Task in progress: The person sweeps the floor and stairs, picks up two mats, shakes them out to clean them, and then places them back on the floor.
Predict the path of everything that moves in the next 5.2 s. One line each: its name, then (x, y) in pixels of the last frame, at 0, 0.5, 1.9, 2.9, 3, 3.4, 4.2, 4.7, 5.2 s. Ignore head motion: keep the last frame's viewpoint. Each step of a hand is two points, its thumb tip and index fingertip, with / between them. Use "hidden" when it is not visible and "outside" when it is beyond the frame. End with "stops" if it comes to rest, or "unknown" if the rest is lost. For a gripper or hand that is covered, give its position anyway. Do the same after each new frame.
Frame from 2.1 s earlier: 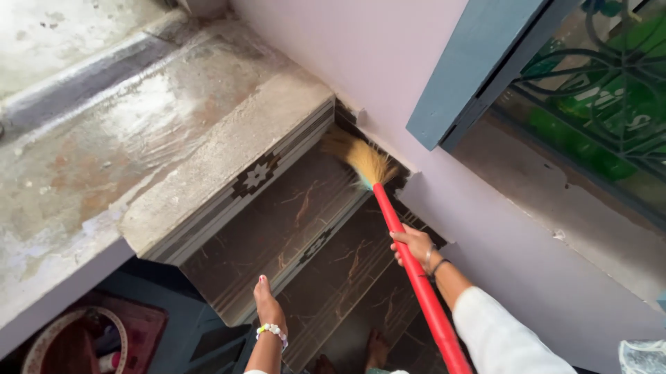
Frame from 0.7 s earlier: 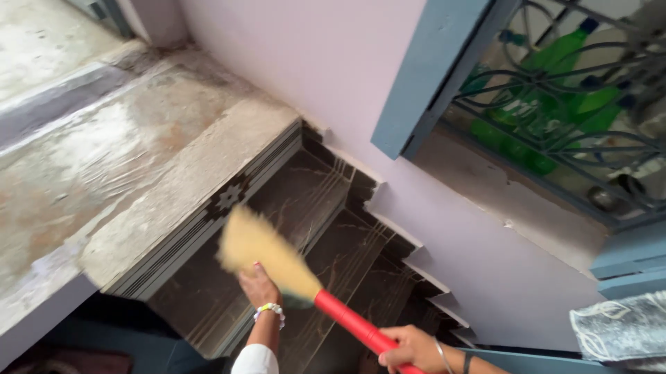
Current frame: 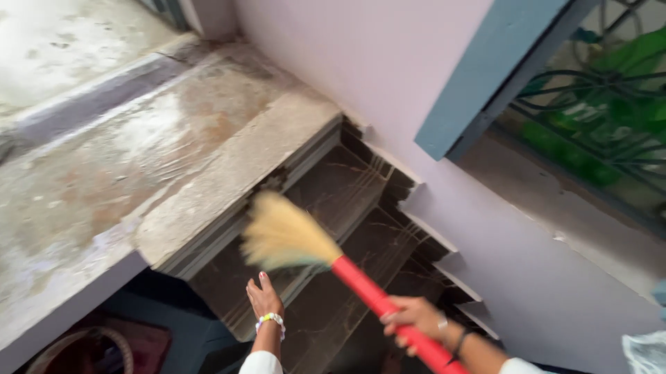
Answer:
grass broom with red handle: (359, 284) (440, 217) (354, 291) (379, 223) (407, 226) (441, 308) (420, 262) (392, 274) (498, 372)
left hand: (265, 273)/(254, 278) (338, 256)/(329, 252) (252, 265)/(240, 264) (315, 278)/(297, 267) (313, 274)/(296, 263) (308, 269)/(292, 264) (317, 289)/(305, 283) (375, 300)/(360, 282) (375, 292)/(359, 276)
right hand: (388, 313)/(382, 306) (452, 255)/(460, 229) (387, 332)/(376, 295) (382, 230)/(379, 217) (413, 239)/(409, 225) (464, 359)/(462, 322) (429, 291)/(430, 271) (397, 291)/(398, 296) outside

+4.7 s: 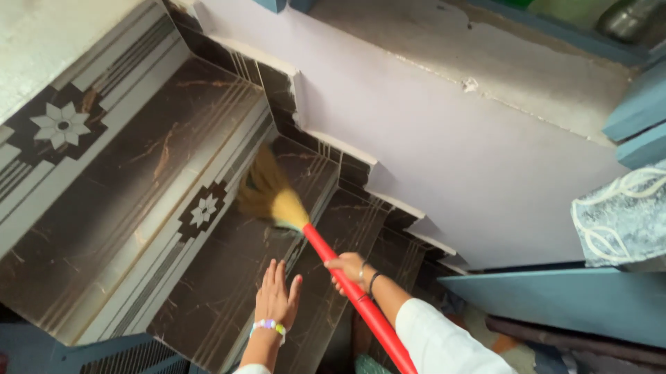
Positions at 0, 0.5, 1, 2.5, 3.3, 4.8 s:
grass broom with red handle: (321, 246) (461, 324) (347, 231) (241, 352) (270, 288) (349, 248)
left hand: (298, 279)/(280, 263) (300, 270)/(282, 258) (245, 296)/(227, 290) (187, 299)/(170, 297) (201, 287)/(187, 283) (279, 259)/(266, 247)
right hand: (328, 263)/(334, 269) (452, 332)/(459, 343) (359, 259)/(356, 244) (271, 362)/(256, 335) (300, 311)/(279, 277) (371, 287)/(372, 275)

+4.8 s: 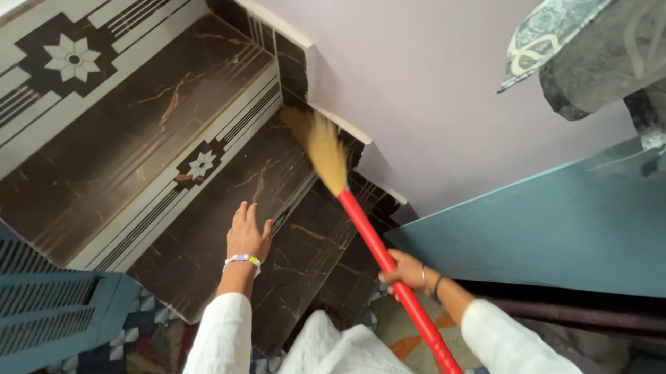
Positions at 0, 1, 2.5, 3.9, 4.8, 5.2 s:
grass broom with red handle: (358, 218) (342, 202) (379, 169) (337, 220) (375, 168) (262, 308)
left hand: (268, 221)/(252, 204) (256, 227)/(240, 215) (230, 225)/(218, 222) (187, 263)/(177, 264) (226, 234)/(213, 231) (223, 228)/(215, 227)
right hand: (380, 269)/(382, 254) (367, 253)/(369, 238) (393, 221)/(388, 195) (402, 289)/(386, 236) (392, 228)/(394, 184) (323, 334)/(295, 298)

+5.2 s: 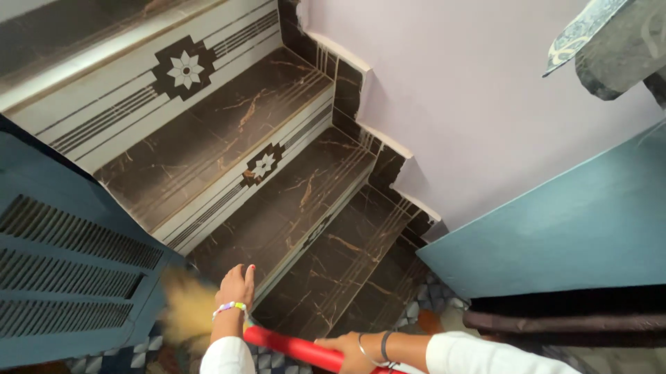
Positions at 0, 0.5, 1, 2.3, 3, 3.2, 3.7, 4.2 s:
grass broom with red handle: (281, 344) (347, 256) (327, 234) (287, 190) (178, 279) (163, 340) (317, 298) (352, 256)
left hand: (250, 266)/(242, 266) (269, 251)/(265, 249) (299, 238)/(290, 229) (187, 230)/(167, 201) (154, 147)/(125, 148) (167, 155)/(151, 137) (258, 224)/(258, 211) (267, 239)/(265, 231)
right hand: outside/(312, 339) (404, 327)/(390, 282) (344, 291)/(346, 276) (283, 220)/(296, 192) (211, 341)/(210, 291) outside/(203, 359) (304, 359)/(326, 325) (350, 286)/(363, 260)

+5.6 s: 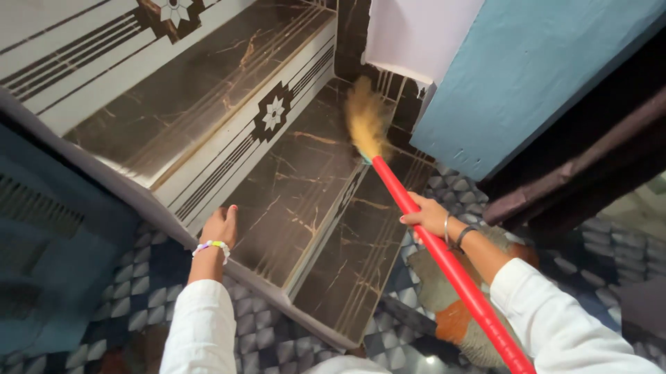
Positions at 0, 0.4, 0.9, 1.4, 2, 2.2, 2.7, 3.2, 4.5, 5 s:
grass broom with red handle: (393, 186) (358, 290) (281, 286) (307, 332) outside (376, 285) (386, 134) (341, 170) (305, 183) (354, 186)
left hand: (231, 206)/(226, 211) (197, 228)/(196, 233) (194, 247)/(193, 250) (190, 272)/(185, 267) (217, 294)/(209, 278) (259, 266)/(250, 241) (278, 197)/(267, 173) (274, 203)/(270, 194) (251, 205)/(247, 203) (240, 250)/(231, 240)
right hand: (402, 224)/(398, 196) (413, 366)/(398, 303) (321, 338)/(314, 290) outside/(349, 363) outside outside/(416, 343) (376, 234)/(388, 225) (351, 217)/(357, 210) (318, 232)/(322, 215) (354, 224)/(363, 210)

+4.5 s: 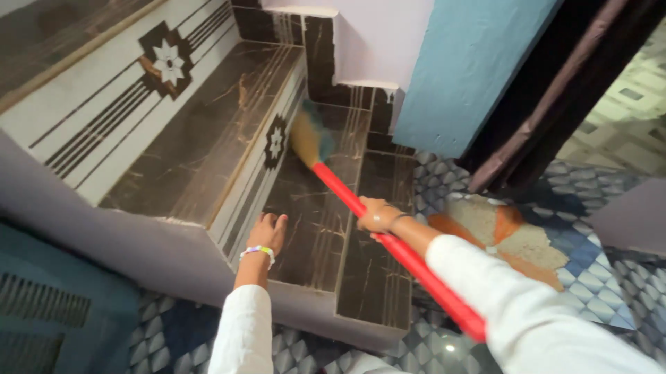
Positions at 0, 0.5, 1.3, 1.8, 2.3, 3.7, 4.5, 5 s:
grass broom with red handle: (335, 184) (372, 180) (371, 366) outside (455, 254) (416, 225) (445, 363) (452, 214)
left hand: (283, 219)/(275, 218) (284, 264)/(270, 258) (310, 274)/(295, 264) (340, 297)/(329, 284) (337, 292)/(326, 282) (353, 296)/(338, 285) (364, 329)/(346, 321) (362, 298)/(345, 288)
right hand: (360, 226)/(358, 210) (382, 214)/(385, 200) outside outside (459, 312)/(464, 303) (460, 257)/(443, 232) outside/(491, 358) (514, 292)/(509, 250)

